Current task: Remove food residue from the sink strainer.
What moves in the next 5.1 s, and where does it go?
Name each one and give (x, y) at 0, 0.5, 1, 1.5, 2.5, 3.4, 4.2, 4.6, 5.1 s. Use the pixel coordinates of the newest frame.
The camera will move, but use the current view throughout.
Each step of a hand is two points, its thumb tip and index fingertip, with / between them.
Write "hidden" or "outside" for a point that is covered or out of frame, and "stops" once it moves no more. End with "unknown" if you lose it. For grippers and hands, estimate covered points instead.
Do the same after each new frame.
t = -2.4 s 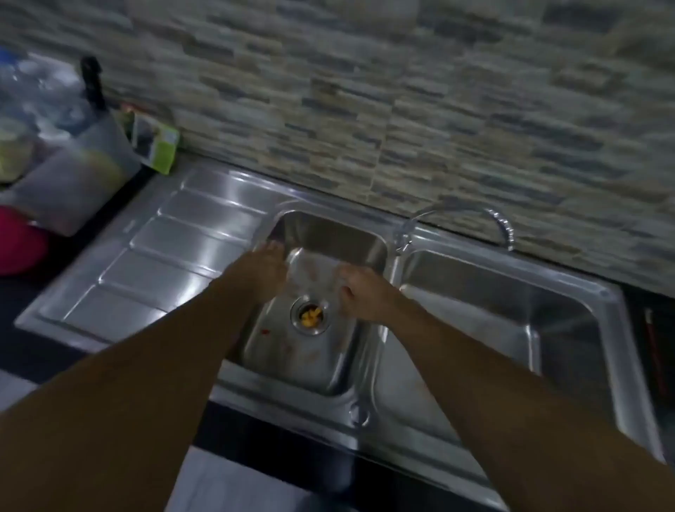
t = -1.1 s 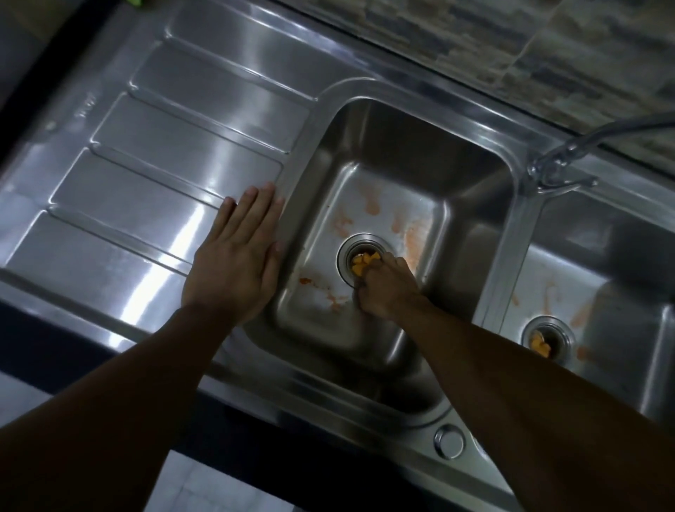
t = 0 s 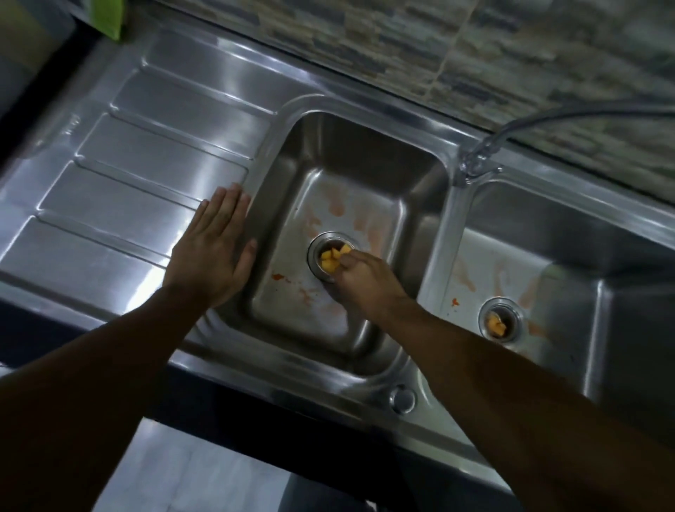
small metal sink strainer basket: (333, 258) (488, 257) (493, 339) (466, 340) stops
small metal sink strainer basket: (499, 322) (499, 322) (499, 322) (499, 322) (501, 323) (499, 323) (500, 323) (507, 323) (528, 366)
left hand: (255, 243)/(243, 198) (381, 270)/(379, 232) (481, 299)/(472, 259) (476, 294)/(472, 260) (471, 296)/(471, 260) (472, 294)/(471, 259) (472, 295)/(468, 262) (475, 295)/(469, 262) (478, 296)/(472, 261)
right hand: (339, 287)/(339, 276) (500, 291)/(493, 284) (504, 364)/(501, 363) (480, 374)/(476, 359) (503, 346)/(499, 329) (504, 342)/(501, 328) (507, 359)/(513, 335) (517, 357)/(525, 334) (533, 384)/(536, 366)

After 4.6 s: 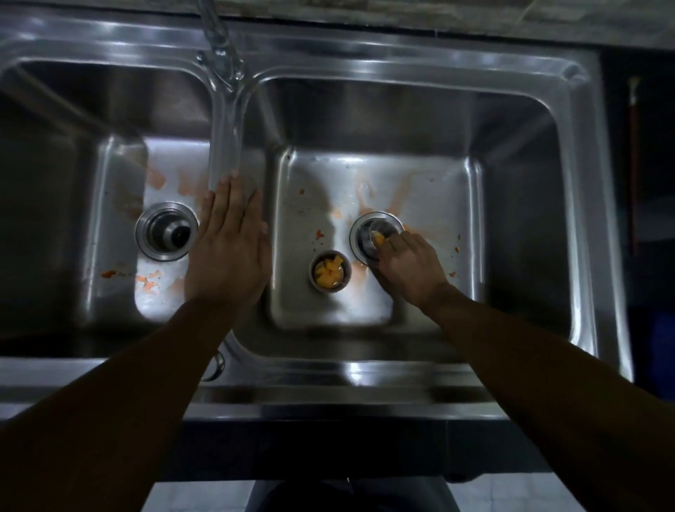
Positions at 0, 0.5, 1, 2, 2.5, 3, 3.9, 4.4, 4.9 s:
small metal sink strainer basket: (329, 271) (329, 271) (329, 271) (329, 271) (329, 271) (329, 271) (332, 272) (344, 273) (437, 307)
small metal sink strainer basket: (378, 238) (398, 276) (394, 284) (403, 279) stops
thin red paintbrush: (634, 164) (634, 164) (634, 164) (634, 164) (631, 176) (492, 238) (457, 352) (449, 345) (509, 360)
left hand: (260, 222)/(249, 186) (261, 222)/(250, 185) (262, 224)/(250, 185) (396, 332)/(387, 319) (399, 336)/(388, 318) (390, 341)/(383, 312) (335, 301)/(323, 247) (353, 298)/(348, 254) (448, 354)/(445, 283)
right hand: (384, 270)/(389, 242) (391, 292)/(395, 272) (388, 302)/(387, 259) (644, 200)/(652, 173) (626, 202)/(641, 204) (491, 249)/(485, 222) (443, 340)/(434, 316) (442, 346)/(439, 321) (518, 352)/(515, 325)

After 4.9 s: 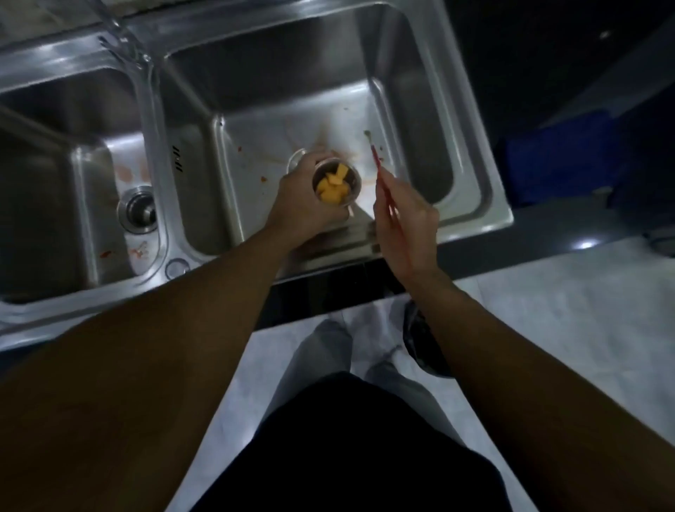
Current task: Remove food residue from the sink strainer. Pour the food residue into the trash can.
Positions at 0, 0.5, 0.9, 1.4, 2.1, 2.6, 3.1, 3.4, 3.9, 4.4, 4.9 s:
small metal sink strainer basket: (336, 184) (513, 288) (530, 345) (484, 328) (466, 329) (469, 330) (466, 331) (463, 331) (459, 331) (455, 330) (460, 332)
thin red paintbrush: (390, 201) (583, 317) (584, 413) (511, 389) (485, 377) (487, 378) (484, 381) (487, 384) (483, 389) (485, 391) (482, 385)
left hand: (349, 214)/(333, 161) (517, 326)/(519, 264) (527, 373)/(538, 324) (479, 346)/(491, 316) (464, 342)/(472, 319) (462, 342)/(474, 320) (462, 342)/(472, 325) (463, 344)/(469, 322) (456, 343)/(465, 321) (449, 342)/(461, 322) (454, 345)/(466, 324)
right hand: (384, 185)/(381, 169) (590, 317)/(593, 292) (581, 391)/(588, 379) (505, 369)/(511, 356) (483, 359)/(486, 348) (482, 355)/(481, 345) (479, 358)/(477, 348) (482, 365)/(485, 354) (476, 368)/(479, 358) stops

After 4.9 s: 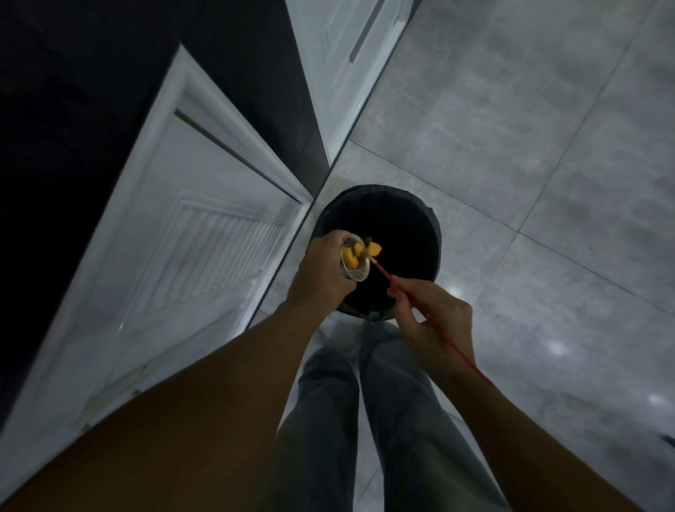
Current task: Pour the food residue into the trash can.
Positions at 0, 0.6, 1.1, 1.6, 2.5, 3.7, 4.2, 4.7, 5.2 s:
small metal sink strainer basket: (354, 258) (355, 256) (356, 256) (341, 260) outside outside outside stops
thin red paintbrush: (424, 314) (422, 309) (417, 307) (526, 333) hidden outside outside hidden hidden
left hand: (362, 281)/(353, 238) (361, 275)/(351, 235) (362, 278)/(351, 236) (357, 313)/(325, 215) unknown
right hand: (401, 293)/(392, 275) (395, 287)/(384, 269) (391, 285)/(381, 270) (479, 279)/(448, 256) unknown

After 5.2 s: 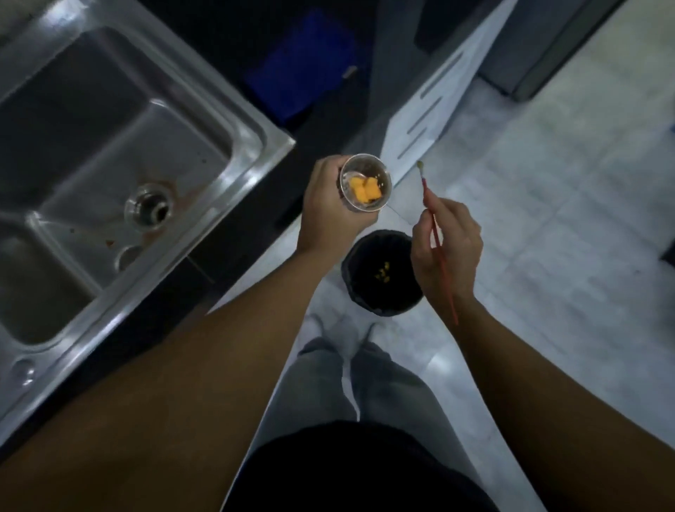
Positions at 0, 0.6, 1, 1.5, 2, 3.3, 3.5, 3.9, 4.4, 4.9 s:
small metal sink strainer basket: (365, 183) (394, 243) (389, 249) (386, 254) (384, 257) (384, 261) (380, 261) (385, 263) stops
thin red paintbrush: (439, 245) (440, 294) (422, 292) (426, 298) (418, 291) (413, 294) (425, 300) (412, 295) (417, 296) (435, 307)
left hand: (382, 211)/(355, 166) (396, 260)/(392, 228) (391, 263)/(389, 237) (388, 265)/(387, 241) (385, 268)/(385, 243) (384, 273)/(386, 248) (375, 273)/(381, 248) (385, 274)/(387, 249) (385, 276)/(388, 252) (384, 282)/(384, 254)
right hand: (430, 214)/(427, 193) (416, 265)/(410, 255) (405, 270)/(401, 260) (410, 280)/(409, 269) (402, 272)/(398, 262) (400, 274)/(394, 265) (410, 281)/(408, 270) (397, 277)/(392, 269) (402, 276)/(397, 267) (420, 289)/(420, 280)

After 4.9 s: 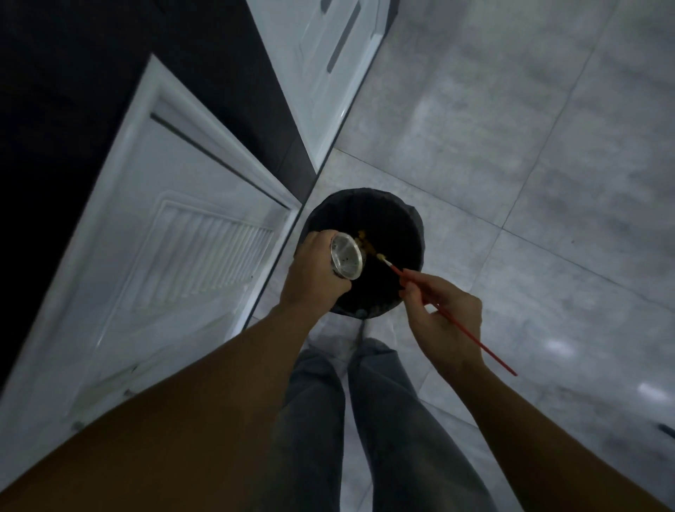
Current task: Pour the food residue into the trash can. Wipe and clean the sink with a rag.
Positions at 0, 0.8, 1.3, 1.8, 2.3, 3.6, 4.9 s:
small metal sink strainer basket: (346, 257) hidden outside outside outside stops
thin red paintbrush: (444, 314) hidden hidden outside outside outside hidden

